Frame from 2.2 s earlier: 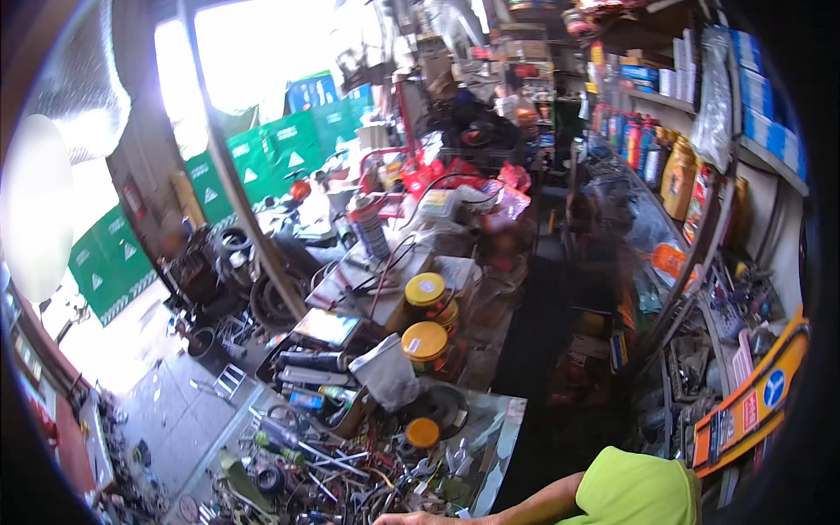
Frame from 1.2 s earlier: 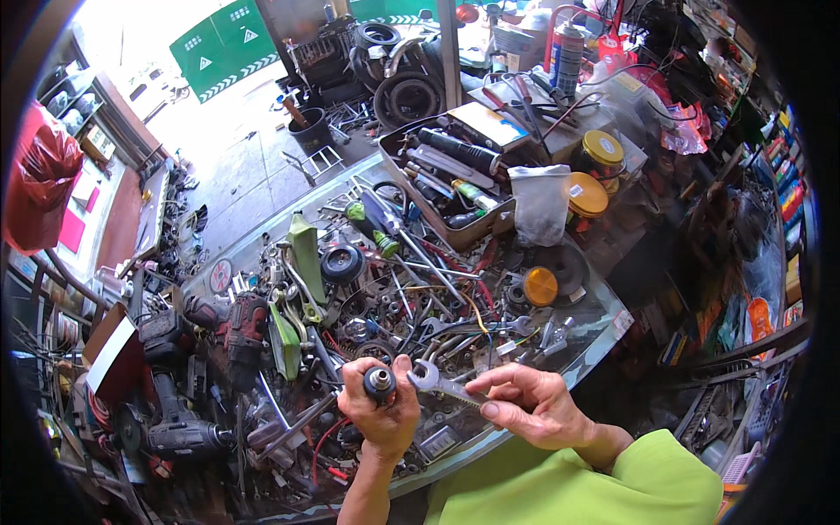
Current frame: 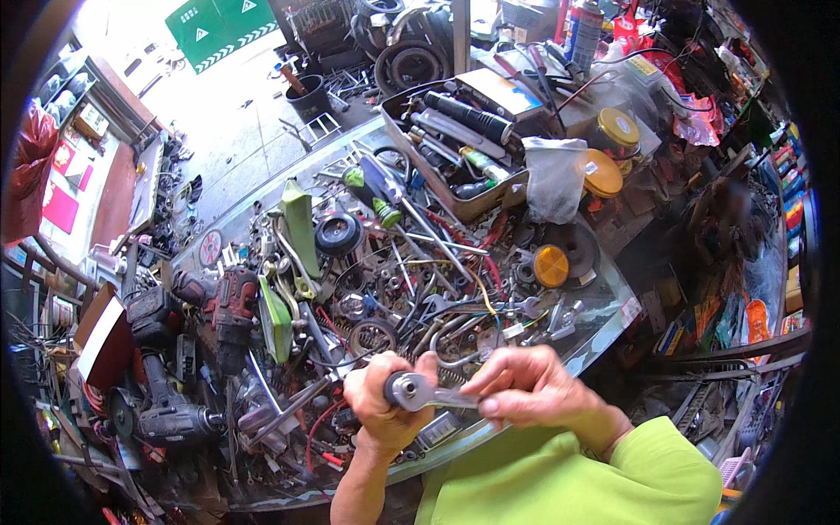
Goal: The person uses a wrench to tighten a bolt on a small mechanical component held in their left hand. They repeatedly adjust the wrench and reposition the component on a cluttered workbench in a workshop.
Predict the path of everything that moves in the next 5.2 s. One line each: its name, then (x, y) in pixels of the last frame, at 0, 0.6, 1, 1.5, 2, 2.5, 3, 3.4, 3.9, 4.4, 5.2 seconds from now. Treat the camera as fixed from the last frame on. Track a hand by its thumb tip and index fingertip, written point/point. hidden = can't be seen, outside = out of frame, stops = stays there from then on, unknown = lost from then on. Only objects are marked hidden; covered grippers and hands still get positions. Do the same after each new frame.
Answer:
black cylindrical component with metal tip: (400, 388) (459, 424) (495, 427) (406, 349) (360, 360) (381, 362) hidden hidden hidden hidden (437, 317)
double open-end steel wrench: (457, 398) (516, 393) (540, 364) (469, 311) (417, 320) (444, 333) (442, 341) (465, 371) (454, 310) (468, 276) (491, 287)
left hand: (432, 354)/(409, 373) (487, 421)/(469, 416) (518, 441)/(516, 416) (421, 345)/(410, 309) (372, 343)/(345, 326) (393, 348)/(372, 332) (393, 365)/(396, 345) (420, 419)/(434, 388) (359, 333)/(367, 311) (401, 293)/(399, 286) (408, 319)/(412, 282)
right hand: (484, 407)/(462, 390) (541, 392)/(516, 382) (541, 368)/(513, 334) (509, 320)/(499, 289) (487, 322)/(463, 303) (486, 328)/(458, 322) (479, 324)/(449, 318) (490, 356)/(464, 356) (491, 295)/(464, 297) (492, 274)/(475, 275) (517, 290)/(501, 286)

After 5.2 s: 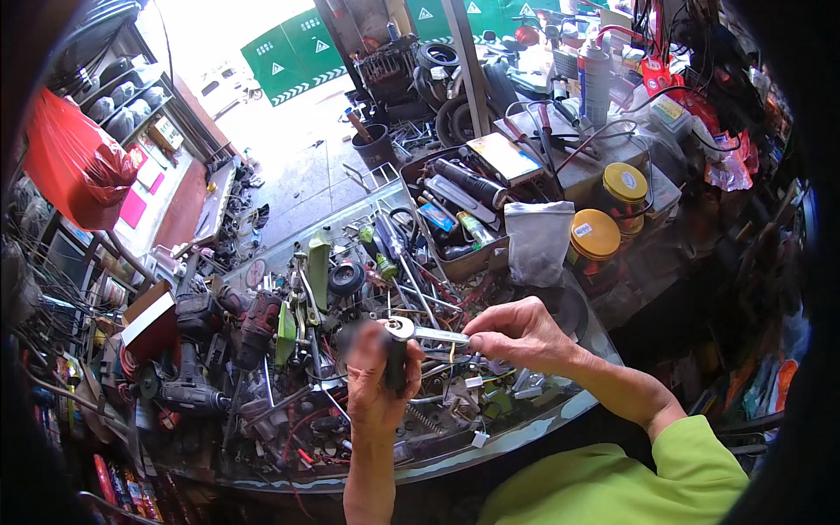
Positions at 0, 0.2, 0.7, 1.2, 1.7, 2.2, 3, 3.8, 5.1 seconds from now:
black cylindrical component with metal tip: (396, 354) (397, 362) (426, 374) (436, 371) (440, 379) (379, 358) (349, 348) (358, 355) (412, 369)
double open-end steel wrench: (449, 337) (453, 339) (512, 273) (492, 319) (495, 318) (507, 299) (492, 292) (505, 298) (505, 298)
left hand: (368, 350)/(383, 323) (366, 341)/(396, 332) (419, 365)/(435, 340) (464, 371)/(449, 341) (448, 375)/(441, 350) (350, 338)/(374, 314) (351, 344)/(340, 327) (369, 347)/(348, 333) (410, 375)/(412, 345)
right hand: (471, 343)/(462, 338) (476, 342)/(465, 338) (500, 303)/(510, 330) (464, 351)/(474, 353) (463, 356)/(464, 349) (476, 318)/(481, 320) (494, 300)/(500, 288) (471, 372)/(465, 353) (476, 368)/(478, 358)

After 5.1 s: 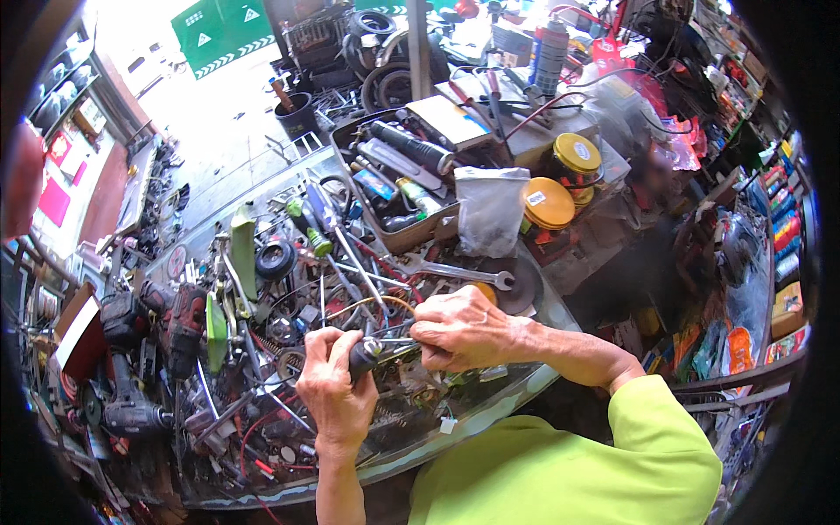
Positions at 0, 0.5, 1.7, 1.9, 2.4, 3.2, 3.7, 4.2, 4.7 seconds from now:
black cylindrical component with metal tip: (361, 358) (276, 359) (274, 371) (280, 370) (285, 366) (316, 371) (310, 366) (320, 376) hidden
double open-end steel wrench: (457, 272) (456, 270) (464, 257) (462, 263) (474, 240) hidden hidden hidden hidden
long silver open-end wrench: (407, 343) (364, 348) (356, 353) (362, 351) (375, 350) (417, 373) (414, 361) (399, 368) (593, 281)
left hand: (359, 365)/(359, 332) (305, 344)/(310, 346) (274, 349)/(279, 344) (282, 346)/(290, 352) (293, 347)/(297, 354) (339, 360)/(343, 363) (333, 355)/(340, 360) (339, 365)/(341, 361) (522, 366)/(513, 374)
right hand: (431, 350)/(433, 339) (458, 242)/(456, 236) (465, 233)/(469, 246) (464, 235)/(468, 248) (469, 226)/(463, 233) (399, 274)/(387, 261) (421, 276)/(421, 264) (418, 374)/(439, 362) (616, 303)/(592, 300)

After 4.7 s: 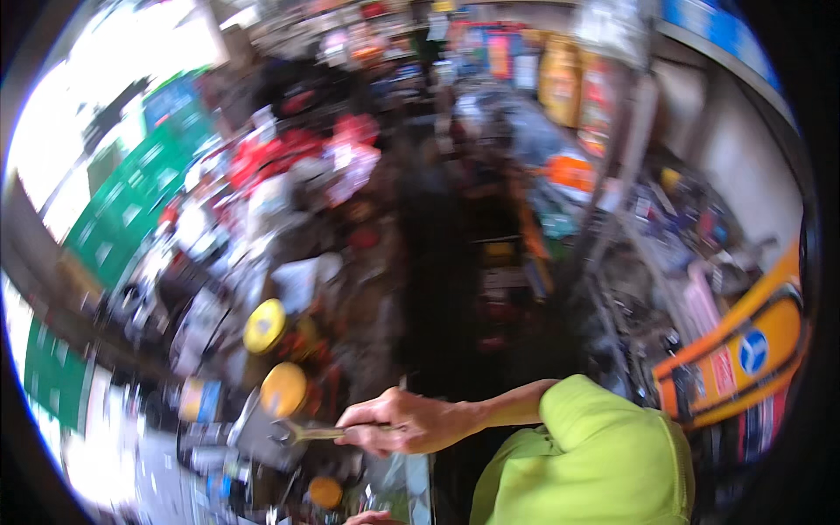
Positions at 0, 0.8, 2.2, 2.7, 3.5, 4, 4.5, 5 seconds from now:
double open-end steel wrench: hidden hidden hidden hidden (251, 506) (295, 496) outside outside
long silver open-end wrench: (335, 432) (701, 158) hidden hidden hidden hidden hidden hidden
left hand: (361, 521)/(372, 520) (435, 427)/(432, 428) outside outside/(262, 524) outside outside outside outside
right hand: (350, 441)/(346, 446) (686, 174)/(698, 163) (299, 492)/(294, 490) (301, 495)/(286, 495) (271, 503)/(262, 503) (300, 503)/(301, 490) outside outside

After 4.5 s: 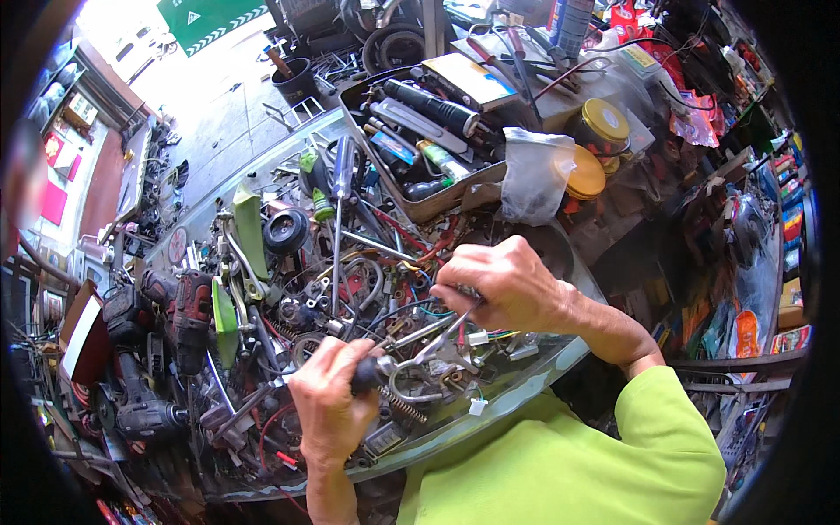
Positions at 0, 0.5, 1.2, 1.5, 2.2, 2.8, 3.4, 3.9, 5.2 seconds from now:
black cylindrical component with metal tip: (369, 373) (354, 369) (322, 372) (330, 377) (293, 367) (275, 364) (240, 416) (280, 429) (209, 372)
double open-end steel wrench: (449, 331) (410, 336) (407, 306) (436, 290) (449, 257) (462, 229) (487, 232) stops
small silver metal fitting: hidden hidden hidden (402, 323) (343, 347) (310, 349) (258, 389) (279, 408) hidden
left hand: (369, 369)/(371, 346) (351, 366)/(344, 332) (343, 349)/(326, 343) (363, 358)/(350, 349) (331, 349)/(327, 342) (299, 352)/(294, 344) (260, 395)/(240, 387) (286, 414)/(267, 410) (212, 359)/(185, 350)
right hand: (442, 297)/(454, 286) (414, 317)/(407, 306) (425, 311)/(421, 295) (421, 325)/(410, 322) (442, 276)/(445, 254) (474, 233)/(472, 217) (434, 353)/(410, 332) (426, 378)/(391, 362) (468, 279)/(464, 275)

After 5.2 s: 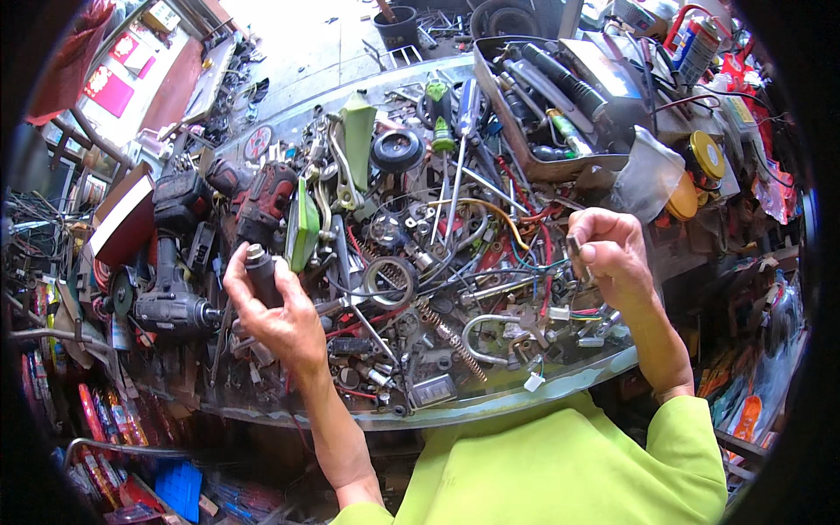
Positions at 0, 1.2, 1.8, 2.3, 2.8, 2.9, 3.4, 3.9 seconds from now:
black cylindrical component with metal tip: (262, 274) (338, 300) stops
small silver metal fitting: hidden (481, 258) (429, 257) (414, 264) (453, 250) (461, 257) (440, 255) (534, 379)
short dark metal rod: (576, 259) (544, 271) (568, 278) (544, 221) (561, 236) (559, 239) (558, 234) (608, 207)
left hand: (275, 259)/(247, 243) (477, 274)/(472, 234) (442, 276)/(422, 244) (427, 264)/(407, 250) (449, 264)/(447, 250) (455, 267)/(458, 249) (434, 265)/(431, 244) (529, 399)/(534, 383)
right hand: (579, 249)/(572, 246) (547, 293)/(557, 262) (540, 265)/(545, 244) (547, 232)/(550, 217) (547, 240)/(551, 233) (544, 245)/(549, 236) (540, 240)/(541, 231) (588, 208)/(590, 204)

